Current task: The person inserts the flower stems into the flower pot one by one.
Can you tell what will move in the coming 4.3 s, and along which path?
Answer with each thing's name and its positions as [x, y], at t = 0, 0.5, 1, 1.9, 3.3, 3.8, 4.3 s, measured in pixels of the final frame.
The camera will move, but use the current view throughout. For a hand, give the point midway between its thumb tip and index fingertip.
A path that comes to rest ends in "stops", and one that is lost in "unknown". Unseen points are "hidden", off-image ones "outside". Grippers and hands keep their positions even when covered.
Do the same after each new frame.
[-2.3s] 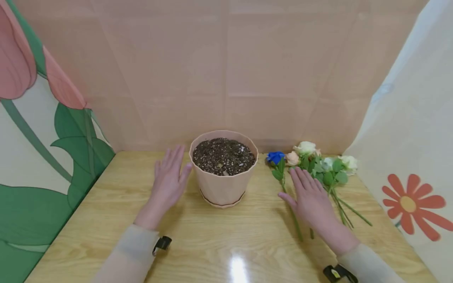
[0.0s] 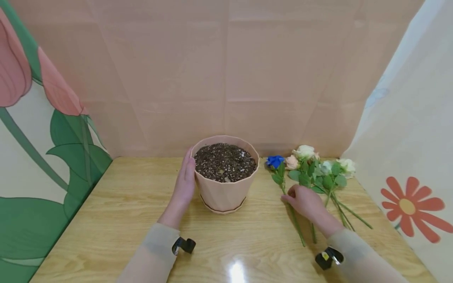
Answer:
blue rose: [275, 162] [275, 162] [275, 162] [279, 160] [293, 111] [300, 70] [288, 38]
right hand: [294, 199] [294, 199] [297, 200] [298, 196] [298, 157] [289, 128] [262, 111]

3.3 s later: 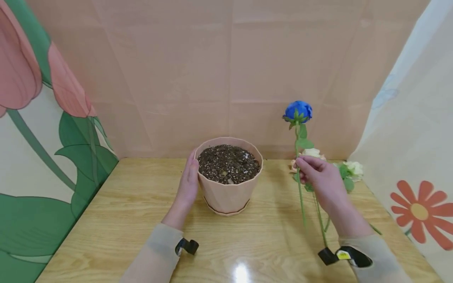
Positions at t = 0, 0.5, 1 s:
blue rose: [298, 112] [304, 71] [292, 39]
right hand: [303, 160] [293, 130] [266, 112]

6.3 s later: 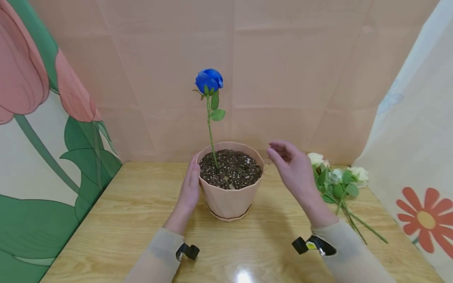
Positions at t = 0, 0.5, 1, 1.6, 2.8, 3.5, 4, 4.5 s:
right hand: [277, 147] [307, 160] [332, 173] [346, 187] [330, 200] [328, 202] [329, 202] [335, 204]

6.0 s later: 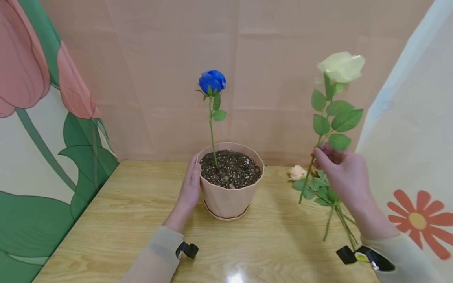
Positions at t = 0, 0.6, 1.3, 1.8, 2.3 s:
large cream rose with broad leaves: [341, 68] [338, 15] [280, 27] [257, 41] [246, 46]
right hand: [323, 152] [299, 121] [256, 116] [243, 119] [237, 121]

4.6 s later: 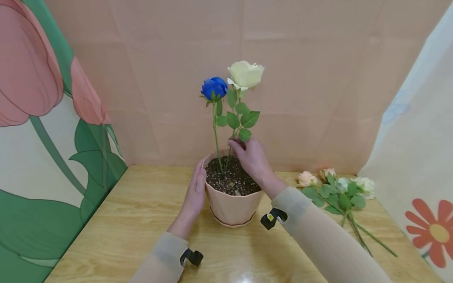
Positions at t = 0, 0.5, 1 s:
large cream rose with broad leaves: [246, 75] [250, 62] [225, 75]

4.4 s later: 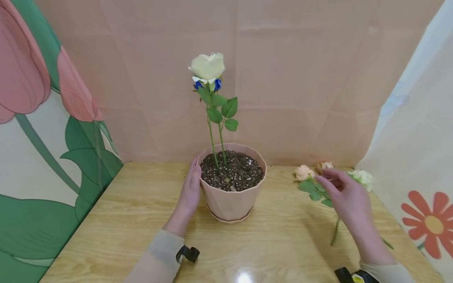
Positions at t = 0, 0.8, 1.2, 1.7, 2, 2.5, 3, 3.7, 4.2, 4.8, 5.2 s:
smaller white rose: [362, 179] [362, 179] [362, 179] [362, 179] [360, 179] [359, 179] [356, 178] [350, 150] [347, 132] [333, 112] [319, 100]
right hand: [328, 174] [364, 190] [362, 199] [358, 201] [357, 203] [360, 204] [365, 204] [365, 191] [356, 181] [342, 169] [330, 163]

